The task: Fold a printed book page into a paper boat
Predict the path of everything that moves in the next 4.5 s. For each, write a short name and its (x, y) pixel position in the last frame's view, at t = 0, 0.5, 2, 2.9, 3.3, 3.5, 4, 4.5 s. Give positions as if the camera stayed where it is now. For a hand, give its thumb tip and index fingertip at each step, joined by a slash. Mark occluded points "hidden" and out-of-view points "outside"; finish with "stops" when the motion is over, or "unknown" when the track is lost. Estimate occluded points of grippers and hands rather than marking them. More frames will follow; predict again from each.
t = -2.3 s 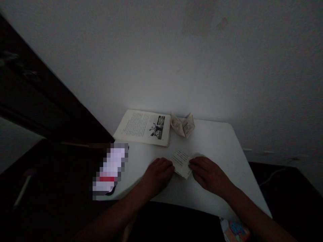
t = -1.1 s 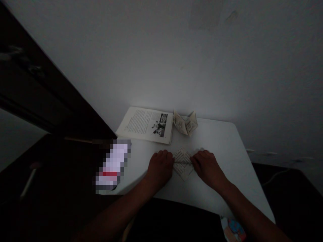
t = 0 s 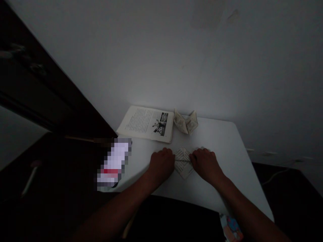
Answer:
left hand: (173, 156)/(170, 157) (183, 170)/(185, 164) (182, 175)/(179, 162) (189, 176)/(187, 164) stops

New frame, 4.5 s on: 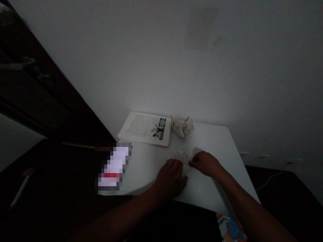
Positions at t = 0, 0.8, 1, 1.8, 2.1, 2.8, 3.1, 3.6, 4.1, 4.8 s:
folded printed book page: (182, 161) (183, 161) (183, 162) (182, 161) (183, 161) (182, 162) (181, 164) (185, 168) (186, 166) (183, 168)
left hand: (186, 178)/(184, 166) (186, 178)/(184, 167) (186, 178)/(184, 166) (186, 178)/(184, 166) (186, 178)/(184, 166) (184, 175)/(184, 164) (178, 160)/(176, 153) (186, 157)/(180, 164) (184, 154)/(177, 161) (184, 155)/(181, 162)
right hand: (190, 163)/(194, 166) (196, 159)/(196, 165) (195, 164)/(192, 165) (190, 162)/(195, 161) (192, 161)/(194, 159) (184, 161)/(185, 157) (187, 162)/(187, 156) (186, 164)/(187, 160) (188, 162)/(189, 153) (188, 159)/(187, 157)

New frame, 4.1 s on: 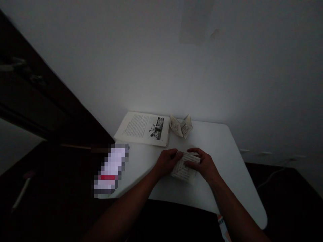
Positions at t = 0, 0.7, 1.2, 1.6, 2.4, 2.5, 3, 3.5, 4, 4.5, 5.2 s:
folded printed book page: (184, 167) (182, 169) (183, 174) (183, 176) (182, 172) (182, 169) (184, 168) (185, 167) (186, 166) (187, 165) (188, 163)
left hand: (182, 154)/(175, 161) (182, 156)/(179, 162) (184, 162)/(175, 170) (183, 163)/(174, 170) (183, 160)/(182, 163) (182, 159)/(181, 161) (182, 158)/(182, 161) (182, 156)/(181, 160) stops
right hand: (186, 163)/(188, 153) (187, 160)/(186, 157) (188, 160)/(187, 159) (187, 161)/(188, 159) (188, 160)/(188, 160) (187, 160)/(187, 158) (187, 160)/(187, 157) (187, 160)/(185, 157) (187, 160)/(186, 158) stops

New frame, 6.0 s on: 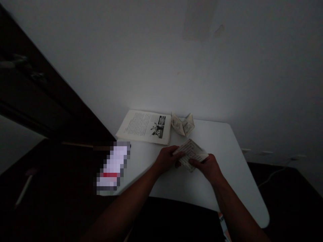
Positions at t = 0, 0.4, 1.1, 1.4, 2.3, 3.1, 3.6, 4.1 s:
folded printed book page: (190, 154) (189, 153) (186, 147) (185, 146) (183, 165) (182, 160) stops
left hand: (184, 153)/(183, 155) (182, 151)/(180, 157) (179, 147)/(177, 154) (179, 147)/(177, 153) (174, 170)/(177, 165) (172, 167)/(172, 164) (172, 161)/(170, 162) (173, 158)/(170, 160)
right hand: (189, 161)/(189, 156) (187, 161)/(187, 161) (188, 162)/(188, 161) (189, 161)/(190, 162) (197, 172)/(192, 166) (195, 172)/(191, 169) (195, 165)/(193, 167) (193, 161)/(193, 163)

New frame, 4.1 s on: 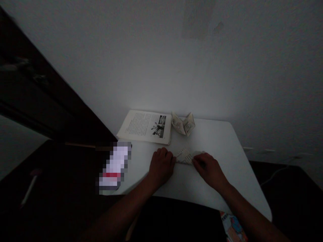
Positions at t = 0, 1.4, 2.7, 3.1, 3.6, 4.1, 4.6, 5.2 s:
left hand: (174, 158)/(171, 159) (174, 159)/(170, 160) (182, 162)/(179, 156) (182, 162)/(179, 156) (178, 161)/(175, 156) (168, 160)/(165, 159) (182, 159)/(181, 158) (185, 162)/(183, 159)

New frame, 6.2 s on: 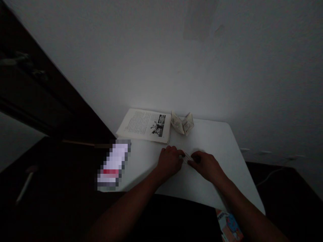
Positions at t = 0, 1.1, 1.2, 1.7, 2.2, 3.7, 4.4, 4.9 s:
folded printed book page: (186, 158) (187, 158) (187, 156) (187, 150) (188, 155) (187, 152) stops
left hand: (181, 160)/(183, 156) (185, 165)/(184, 156) (184, 162)/(184, 156) (185, 152)/(185, 152) (185, 155)/(186, 155) (184, 156)/(179, 160) (184, 152)/(178, 160) (184, 151)/(177, 159)
right hand: (191, 161)/(191, 159) (194, 163)/(193, 157) (194, 160)/(193, 155) (188, 152)/(189, 150) (189, 156)/(190, 155) (189, 152)/(188, 155) (189, 154)/(188, 156) (190, 152)/(190, 154)

